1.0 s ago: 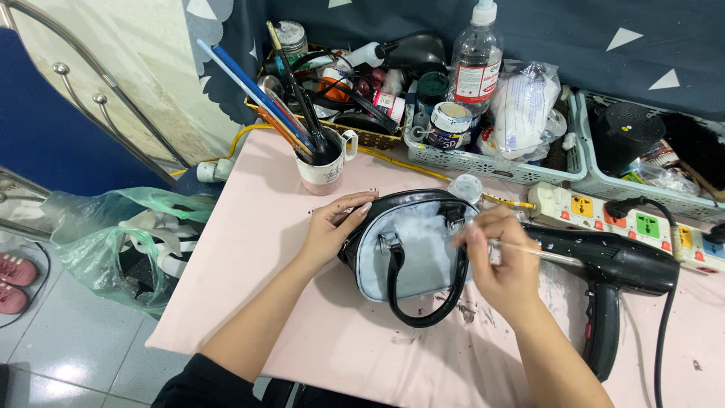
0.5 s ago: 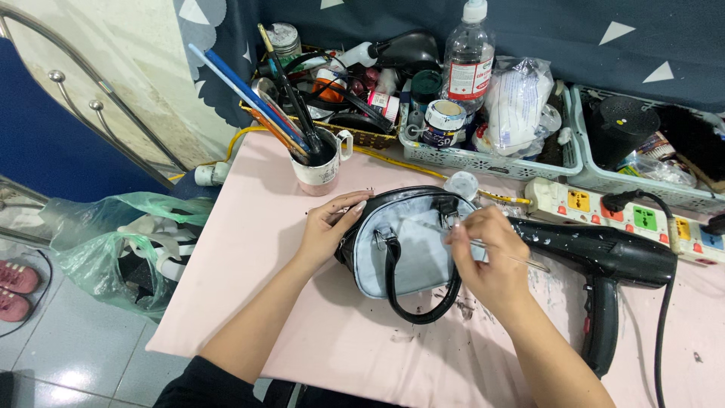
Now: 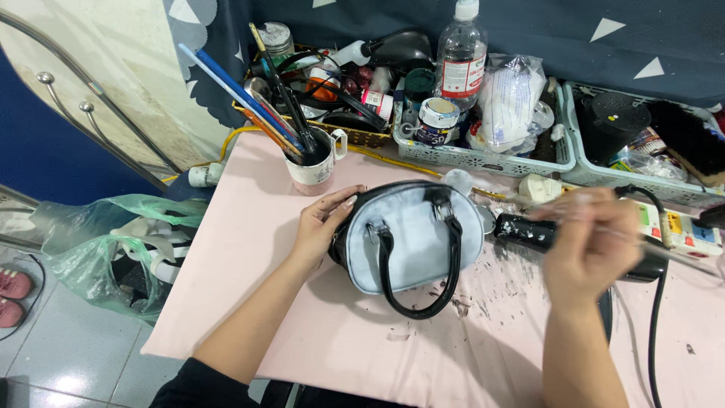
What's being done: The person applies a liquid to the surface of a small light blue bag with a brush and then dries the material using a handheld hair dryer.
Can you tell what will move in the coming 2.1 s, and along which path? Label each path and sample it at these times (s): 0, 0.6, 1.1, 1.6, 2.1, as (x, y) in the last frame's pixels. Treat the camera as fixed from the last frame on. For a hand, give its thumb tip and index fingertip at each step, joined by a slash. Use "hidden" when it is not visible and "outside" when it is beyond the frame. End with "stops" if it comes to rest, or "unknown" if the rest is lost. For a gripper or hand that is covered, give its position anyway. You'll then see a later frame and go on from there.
small light blue handbag with black handles: (408, 239) (391, 248) (393, 245) stops
thin paintbrush: (609, 232) (581, 216) (529, 205) (523, 198) (517, 199)
right hand: (576, 199)/(573, 214) (553, 211)/(566, 211) (503, 207)/(515, 203) stops

